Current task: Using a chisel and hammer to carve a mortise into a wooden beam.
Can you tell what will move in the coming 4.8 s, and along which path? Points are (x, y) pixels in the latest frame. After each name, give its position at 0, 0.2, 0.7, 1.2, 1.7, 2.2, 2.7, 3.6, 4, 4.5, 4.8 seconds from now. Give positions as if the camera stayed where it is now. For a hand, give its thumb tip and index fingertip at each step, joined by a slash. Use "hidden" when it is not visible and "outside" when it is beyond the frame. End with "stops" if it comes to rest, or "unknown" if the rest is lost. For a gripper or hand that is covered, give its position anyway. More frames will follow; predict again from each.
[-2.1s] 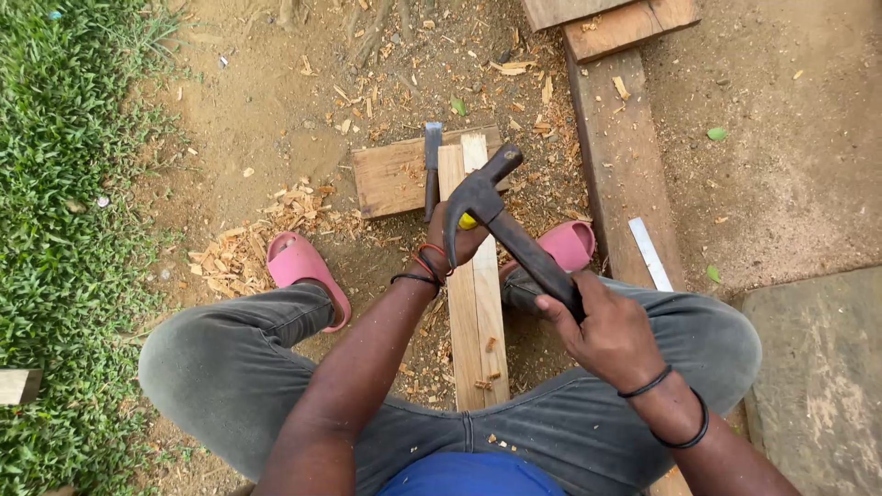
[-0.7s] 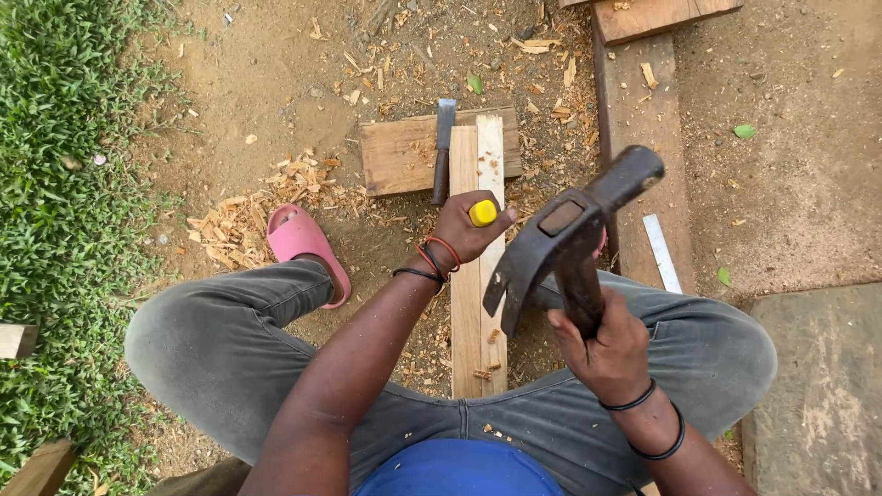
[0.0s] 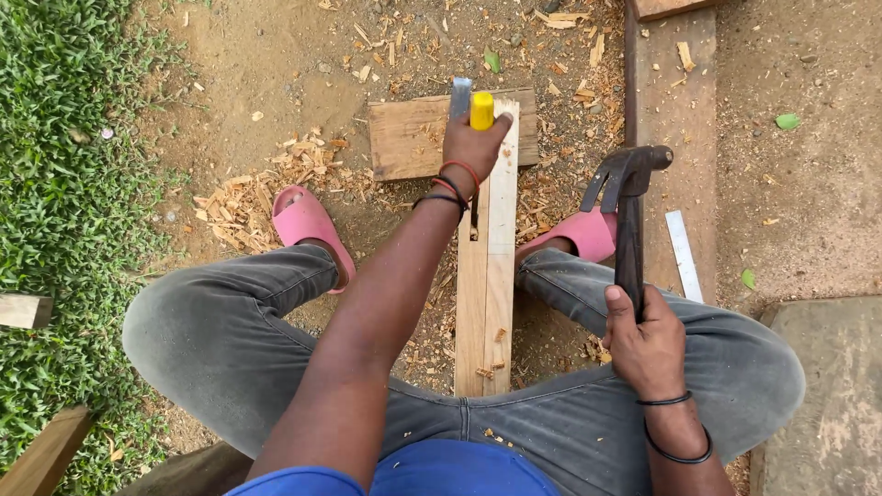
dark claw hammer: (630, 229) (618, 227) (611, 224) (610, 224) (604, 229) (661, 206) (553, 230) (811, 232) (557, 239) (542, 241) (680, 250)
yellow-handled chisel: (478, 154) (475, 144) (466, 143) (475, 157) (479, 159) (496, 179) (498, 185) (500, 195) stops
left hand: (510, 116)/(498, 131) (508, 96)/(485, 117) (500, 113)/(490, 129) (511, 129)/(498, 149) (517, 131)/(502, 146) (536, 160)/(517, 171) (535, 178)/(529, 163) (535, 189)/(517, 195) (527, 206)/(523, 192) (529, 204)/(527, 188) (526, 198)/(512, 196)
right hand: (609, 286)/(618, 312) (607, 285)/(616, 305) (601, 287)/(610, 297) (601, 285)/(610, 300) (597, 289)/(611, 300) (637, 286)/(650, 285) (571, 301)/(606, 285) (693, 334)/(702, 305) (581, 307)/(614, 292) (565, 310)/(600, 297) (600, 329)/(638, 301)

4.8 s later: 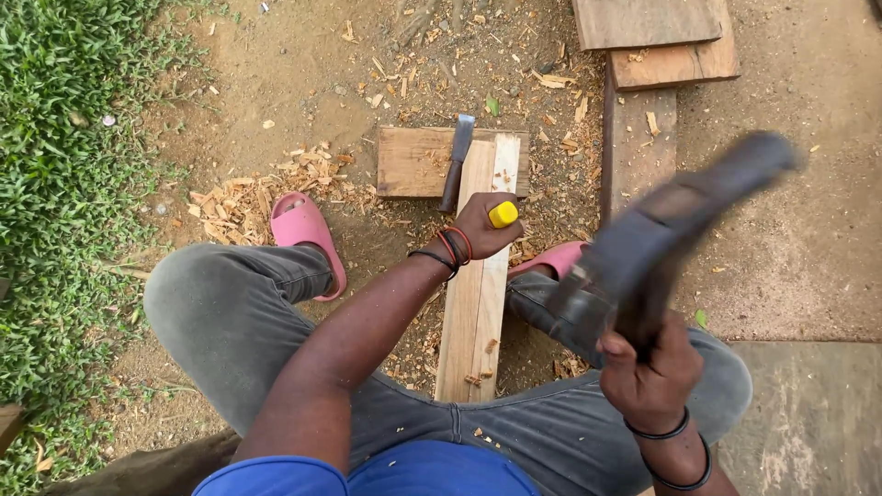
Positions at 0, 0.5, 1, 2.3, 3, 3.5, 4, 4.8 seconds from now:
dark claw hammer: (655, 269) (558, 256) (533, 263) (599, 248) (598, 253) (597, 253) (596, 254) (716, 287)
yellow-handled chisel: (498, 222) (490, 221) hidden (507, 162) (501, 174) (502, 174) (492, 171) (505, 202)
left hand: (522, 227)/(510, 224) (521, 233)/(517, 222) (515, 226)/(507, 217) (550, 166)/(527, 173) (540, 159)/(524, 167) (542, 160)/(527, 168) (526, 149)/(513, 159) (537, 200)/(520, 204)
right hand: (586, 330)/(618, 311) (563, 328)/(588, 317) (540, 326)/(568, 323) (584, 298)/(584, 315) (583, 300)/(586, 317) (583, 301)/(584, 317) (582, 302)/(585, 319) (613, 296)/(636, 285)

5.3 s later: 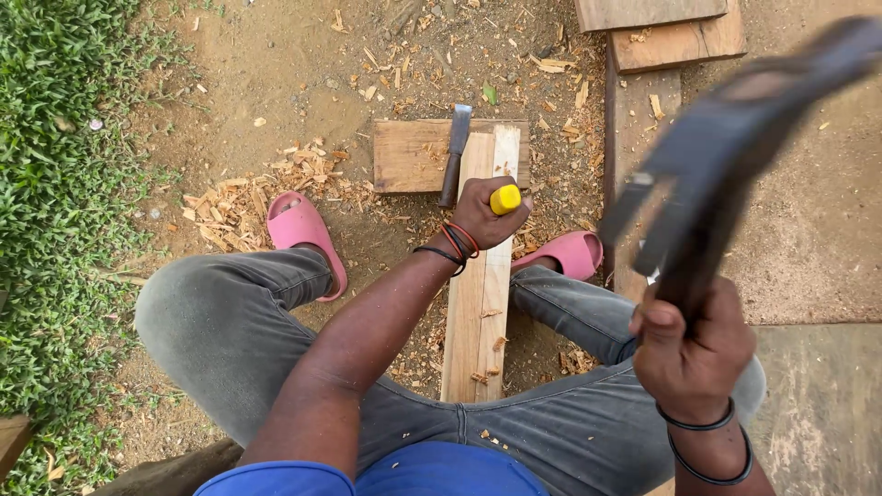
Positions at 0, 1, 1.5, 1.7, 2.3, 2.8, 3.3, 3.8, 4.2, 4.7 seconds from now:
dark claw hammer: (710, 207) (543, 258) (537, 277) (558, 274) (568, 285) (542, 280) (589, 269) stops
yellow-handled chisel: (498, 211) hidden hidden (499, 246) (493, 239) (483, 250) (477, 160) (481, 168) stops
left hand: (532, 203)/(514, 208) (519, 236)/(518, 225) (517, 226)/(517, 232) (517, 251)/(516, 237) (523, 257)/(523, 238) (519, 269)/(516, 252) (500, 124)/(489, 137) (519, 154)/(496, 170) (523, 162)/(506, 171) (522, 159)/(504, 169)
right hand: (630, 293)/(648, 284) (562, 320)/(587, 303) (547, 334)/(577, 326) (569, 336)/(594, 316) (566, 343)/(590, 327) (549, 332)/(572, 326) (577, 322)/(585, 328) stops

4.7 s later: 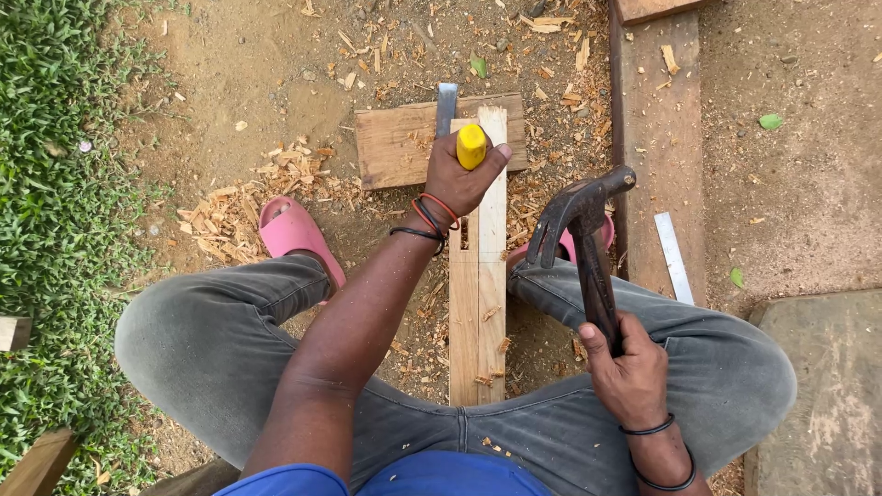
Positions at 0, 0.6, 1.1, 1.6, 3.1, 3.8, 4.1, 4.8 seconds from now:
dark claw hammer: (591, 262) (590, 264) (590, 264) (589, 263) (741, 232) (842, 426) (544, 278) (558, 277)
yellow-handled chisel: (469, 169) (470, 172) (469, 172) (468, 171) (494, 214) (497, 218) (495, 218) (490, 218)
left hand: (508, 149)/(491, 162) (510, 153)/(494, 163) (508, 153)/(493, 161) (507, 149)/(491, 164) (529, 213)/(513, 214) (530, 219)/(511, 219) (523, 225)/(521, 216) (522, 236)/(527, 209)
right hand: (583, 324)/(597, 321) (581, 325)/(595, 323) (582, 325)/(597, 322) (582, 325)/(597, 322) (645, 344)/(670, 329) (720, 414)/(722, 361) (564, 340)/(598, 330) (573, 354)/(599, 337)

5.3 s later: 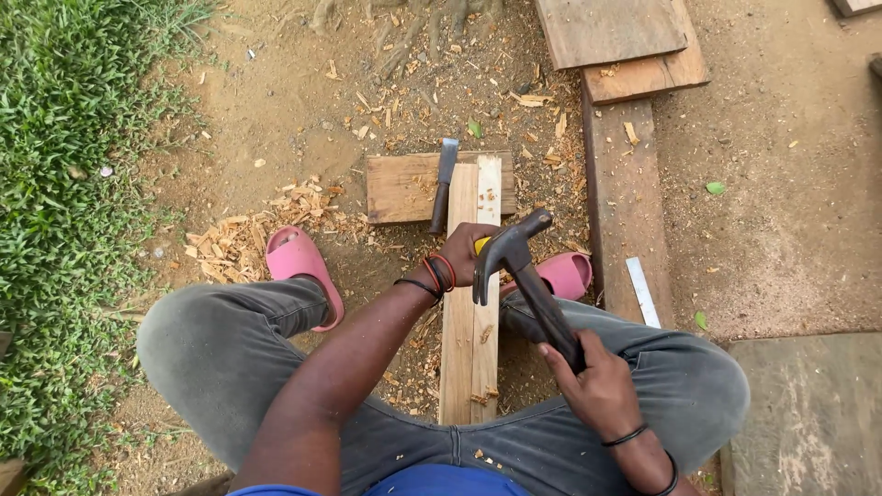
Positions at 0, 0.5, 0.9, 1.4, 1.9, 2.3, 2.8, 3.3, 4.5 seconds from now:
dark claw hammer: (535, 292) (523, 289) (566, 270) (559, 278) (564, 274) (560, 275) (557, 276) (558, 276) (558, 226)
yellow-handled chisel: (480, 249) (478, 258) (478, 264) (470, 180) (476, 174) (478, 190) (479, 190) (478, 190) (479, 217)
left hand: (510, 261)/(513, 241) (504, 257)/(505, 243) (511, 267)/(489, 266) (501, 142)/(486, 160) (513, 159)/(494, 175) (513, 174)/(502, 180) (515, 174)/(501, 182) (513, 175)/(502, 182) (510, 210)/(502, 200)
right hand: (543, 348)/(569, 343) (532, 344)/(562, 340) (555, 326)/(566, 336) (557, 330)/(569, 339) (559, 325)/(566, 338) (556, 327)/(567, 333) (555, 328)/(567, 332) (555, 330)/(565, 337) (567, 298)/(594, 287)

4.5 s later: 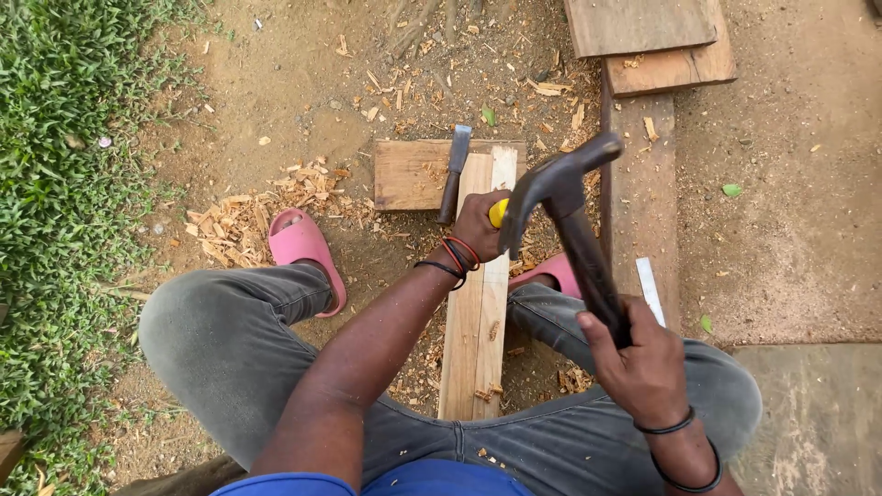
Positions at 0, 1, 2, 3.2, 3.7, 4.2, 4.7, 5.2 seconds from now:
dark claw hammer: (579, 241) (531, 282) (703, 363) (611, 282) (614, 275) (609, 275) (603, 274) (598, 272)
yellow-handled chisel: (495, 222) hidden (493, 249) (478, 189) (492, 179) (492, 173) (495, 174) (506, 189)
left hand: (527, 217)/(520, 206) (523, 238)/(517, 231) (526, 245)/(512, 250) (510, 129)/(497, 154) (526, 167)/(512, 171) (530, 155)/(514, 165) (532, 154)/(518, 165) (545, 182)/(531, 189)
right hand: (583, 316)/(612, 306) (551, 339)/(582, 328) (598, 360)/(624, 332) (587, 336)/(591, 346) (590, 331)/(595, 342) (588, 331)/(594, 340) stops

